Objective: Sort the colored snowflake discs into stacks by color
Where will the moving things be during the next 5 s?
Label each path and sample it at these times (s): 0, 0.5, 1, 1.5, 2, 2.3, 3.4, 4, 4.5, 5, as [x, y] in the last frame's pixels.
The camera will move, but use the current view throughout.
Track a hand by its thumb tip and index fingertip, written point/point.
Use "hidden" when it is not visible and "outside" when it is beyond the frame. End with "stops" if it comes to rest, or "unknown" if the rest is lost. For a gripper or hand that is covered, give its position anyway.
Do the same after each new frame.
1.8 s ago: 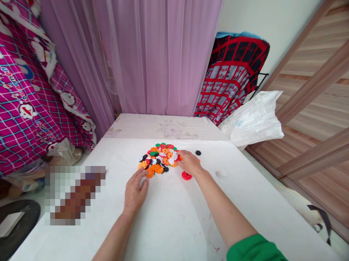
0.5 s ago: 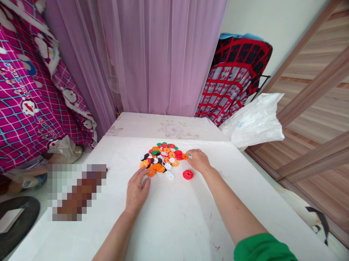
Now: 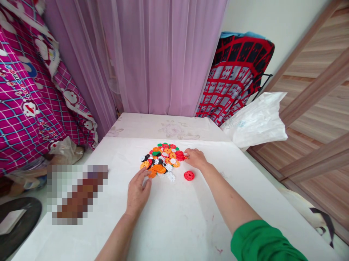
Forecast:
large orange disc: [191, 159] [197, 163] [197, 163] [198, 161] [195, 161] [199, 162] [207, 160] [209, 161] stops
small orange disc: hidden [194, 151] [197, 161] hidden hidden hidden hidden hidden hidden hidden
right hand: [187, 159]/[185, 154] [197, 151]/[194, 152] [201, 161]/[197, 161] [194, 161]/[200, 154] [195, 164]/[195, 158] [200, 165]/[199, 160] [207, 164]/[205, 160] [203, 156]/[200, 154] [174, 163]/[171, 159] [175, 163]/[173, 157]

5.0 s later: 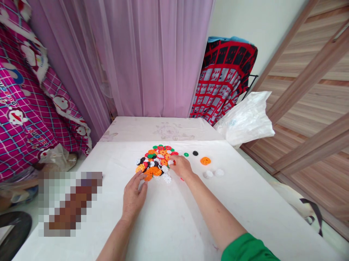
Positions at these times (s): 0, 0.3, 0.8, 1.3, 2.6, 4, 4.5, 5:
white disc: [171, 162] [181, 158] [195, 170] hidden hidden hidden hidden hidden
white disc: hidden hidden hidden hidden hidden [174, 160] [173, 164] [197, 166]
right hand: [171, 165]/[168, 159] [180, 160]/[179, 156] [196, 174]/[194, 171] [188, 162]/[185, 158] [194, 169]/[190, 166] [175, 164]/[171, 157] [174, 168]/[171, 159] [199, 171]/[192, 160]

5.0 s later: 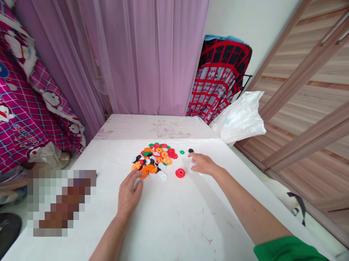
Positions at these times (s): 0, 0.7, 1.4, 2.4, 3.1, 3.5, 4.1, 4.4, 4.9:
small red disc: hidden hidden [171, 151] [182, 170] hidden hidden hidden hidden hidden
small red disc: hidden hidden hidden hidden [175, 155] [171, 154] [181, 161] [183, 169] [181, 171]
right hand: [194, 168]/[188, 158] [191, 167]/[185, 160] [170, 154]/[169, 148] [183, 174]/[178, 164] [173, 157]/[171, 153] [170, 158]/[167, 152] [182, 165]/[178, 156] [184, 174]/[180, 164] [184, 176]/[178, 166]

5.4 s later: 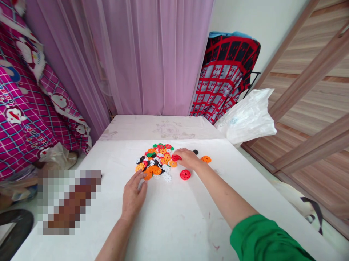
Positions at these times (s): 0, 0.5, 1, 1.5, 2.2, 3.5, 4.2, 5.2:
small red disc: [177, 157] [176, 156] [176, 157] [187, 167] [185, 173] hidden hidden hidden
small red disc: hidden hidden hidden [174, 157] [174, 157] [187, 171] hidden hidden
small red disc: hidden hidden hidden [179, 157] [179, 157] [179, 157] [179, 157] [186, 170]
right hand: [179, 160]/[173, 157] [177, 159]/[170, 154] [178, 161]/[171, 153] [189, 172]/[181, 162] [187, 178]/[179, 169] [190, 175]/[183, 167] [181, 159]/[176, 157] [187, 175]/[179, 164]

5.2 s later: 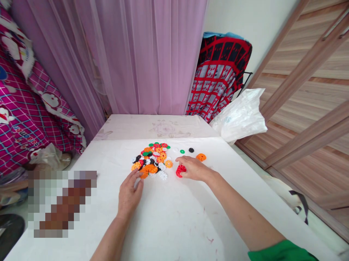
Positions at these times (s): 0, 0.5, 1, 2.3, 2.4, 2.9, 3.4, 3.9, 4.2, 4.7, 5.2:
stack of red discs: [180, 173] [180, 173] [180, 173] [180, 173] [180, 173] [180, 173] [180, 173] [180, 170] [180, 164] [182, 156] [183, 156]
white disc: hidden [192, 168] [192, 168] [190, 169] [191, 169] [192, 176] hidden hidden hidden [192, 179] [192, 179]
left hand: [141, 179]/[143, 174] [145, 180]/[147, 174] [168, 171]/[176, 164] [148, 192]/[151, 184] [148, 192]/[151, 184] [148, 191]/[152, 184] [150, 193]/[153, 186] stops
right hand: [183, 173]/[175, 162] [193, 184]/[189, 186] [186, 182]/[181, 182] [190, 170]/[190, 167] [190, 170]/[190, 167] [193, 178]/[192, 176] [186, 177]/[187, 162] [180, 173]/[182, 157] [180, 166]/[184, 153] [182, 159]/[187, 147] [196, 166]/[191, 160]

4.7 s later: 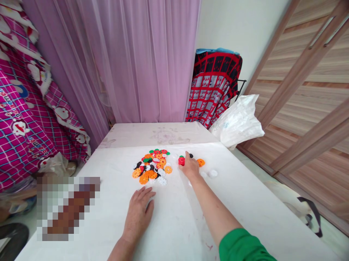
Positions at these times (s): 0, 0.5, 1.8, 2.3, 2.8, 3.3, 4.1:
white disc: hidden hidden [162, 181] [162, 181] [163, 183] [176, 196] [191, 184]
right hand: [182, 165]/[187, 153] [195, 171]/[190, 165] [192, 185]/[188, 181] [179, 186]/[176, 183] [166, 185]/[164, 181] [179, 199]/[176, 195] [194, 187]/[193, 183]

